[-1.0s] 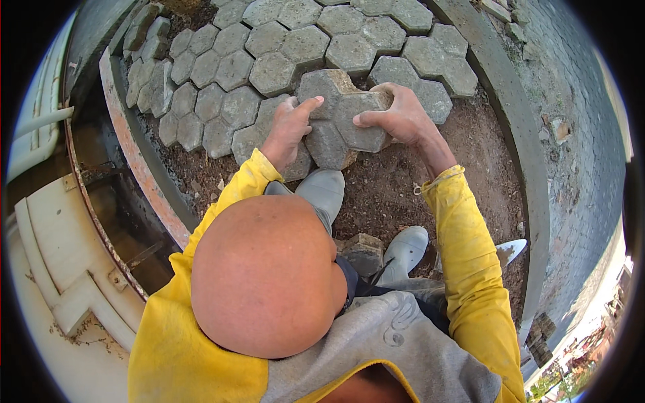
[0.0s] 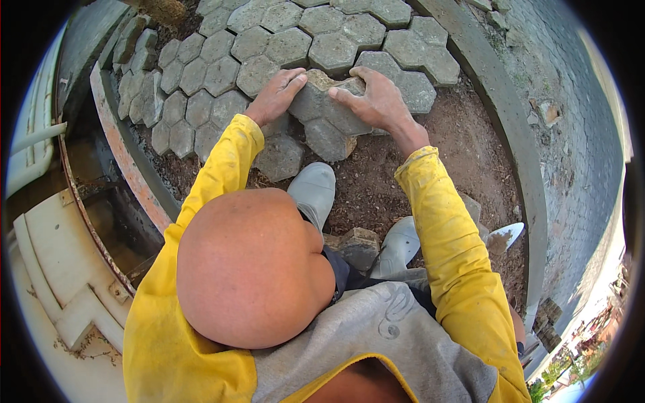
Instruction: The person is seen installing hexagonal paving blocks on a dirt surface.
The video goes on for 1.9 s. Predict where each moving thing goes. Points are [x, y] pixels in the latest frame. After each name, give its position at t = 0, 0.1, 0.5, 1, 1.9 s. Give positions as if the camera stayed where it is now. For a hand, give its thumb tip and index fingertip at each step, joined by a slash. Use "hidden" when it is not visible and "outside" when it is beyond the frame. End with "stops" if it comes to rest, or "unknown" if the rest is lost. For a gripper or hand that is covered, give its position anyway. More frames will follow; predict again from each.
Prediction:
left hand: [302, 78]/[298, 68] [305, 74]/[308, 70] [305, 67]/[308, 75] [337, 82]/[325, 77] [320, 88]/[302, 80]
right hand: [332, 96]/[358, 70] [336, 97]/[360, 68] [345, 109]/[357, 80] [365, 123]/[368, 90] [363, 116]/[372, 107]

